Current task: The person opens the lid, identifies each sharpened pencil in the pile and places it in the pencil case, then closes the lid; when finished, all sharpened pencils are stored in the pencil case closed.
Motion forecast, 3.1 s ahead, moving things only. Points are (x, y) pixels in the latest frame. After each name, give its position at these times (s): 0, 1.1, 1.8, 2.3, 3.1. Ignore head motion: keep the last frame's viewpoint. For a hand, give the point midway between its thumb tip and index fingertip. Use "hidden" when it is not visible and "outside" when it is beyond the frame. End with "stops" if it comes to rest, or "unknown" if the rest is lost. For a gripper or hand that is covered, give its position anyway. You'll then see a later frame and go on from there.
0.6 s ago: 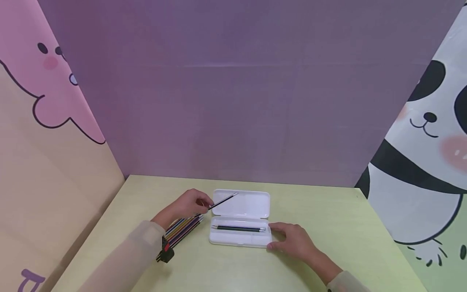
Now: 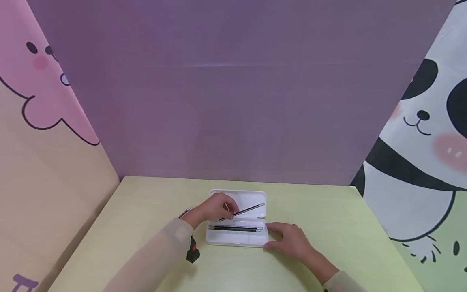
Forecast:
black pencil: (242, 212) (237, 225) stops
left hand: (243, 213) (240, 221) (238, 224) (239, 226) (203, 208)

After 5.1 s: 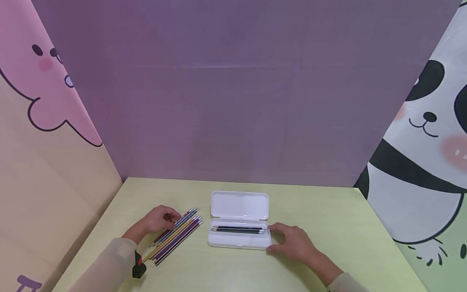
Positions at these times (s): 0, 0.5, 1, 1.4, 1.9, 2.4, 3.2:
red pencil: (174, 226) (172, 226) (172, 224) (176, 218) (214, 212) (239, 214) (239, 229)
left hand: (190, 220) (188, 220) (188, 220) (194, 211) (227, 208) (251, 211) (252, 224)

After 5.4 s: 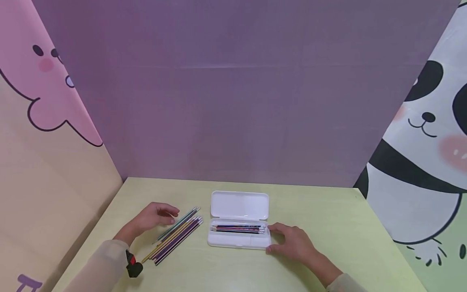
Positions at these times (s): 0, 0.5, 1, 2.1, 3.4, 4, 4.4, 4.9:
teal pencil: (175, 226) (175, 226) (175, 226) (175, 224) (237, 211) (241, 226) stops
left hand: (188, 213) (188, 219) (188, 221) (188, 220) (242, 210) (248, 224) stops

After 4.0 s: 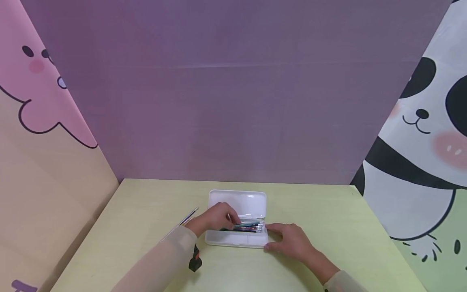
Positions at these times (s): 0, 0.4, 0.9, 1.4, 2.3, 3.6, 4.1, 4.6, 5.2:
silver striped pencil: (177, 226) (177, 226) (177, 226) (177, 226) (177, 226) (177, 224) (176, 223) (182, 214) (232, 208)
left hand: (245, 223) (243, 225) (242, 225) (240, 222) (196, 215) (188, 221) (187, 222) (193, 212) (236, 208)

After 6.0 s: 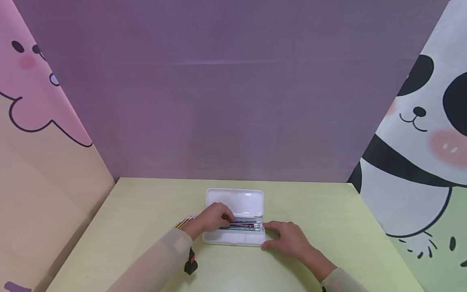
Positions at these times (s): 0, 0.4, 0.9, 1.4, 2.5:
left hand: (241, 221) (241, 222) (234, 216) (214, 207) (218, 207)
right hand: (270, 231) (270, 232) (270, 232) (271, 216) (270, 211)

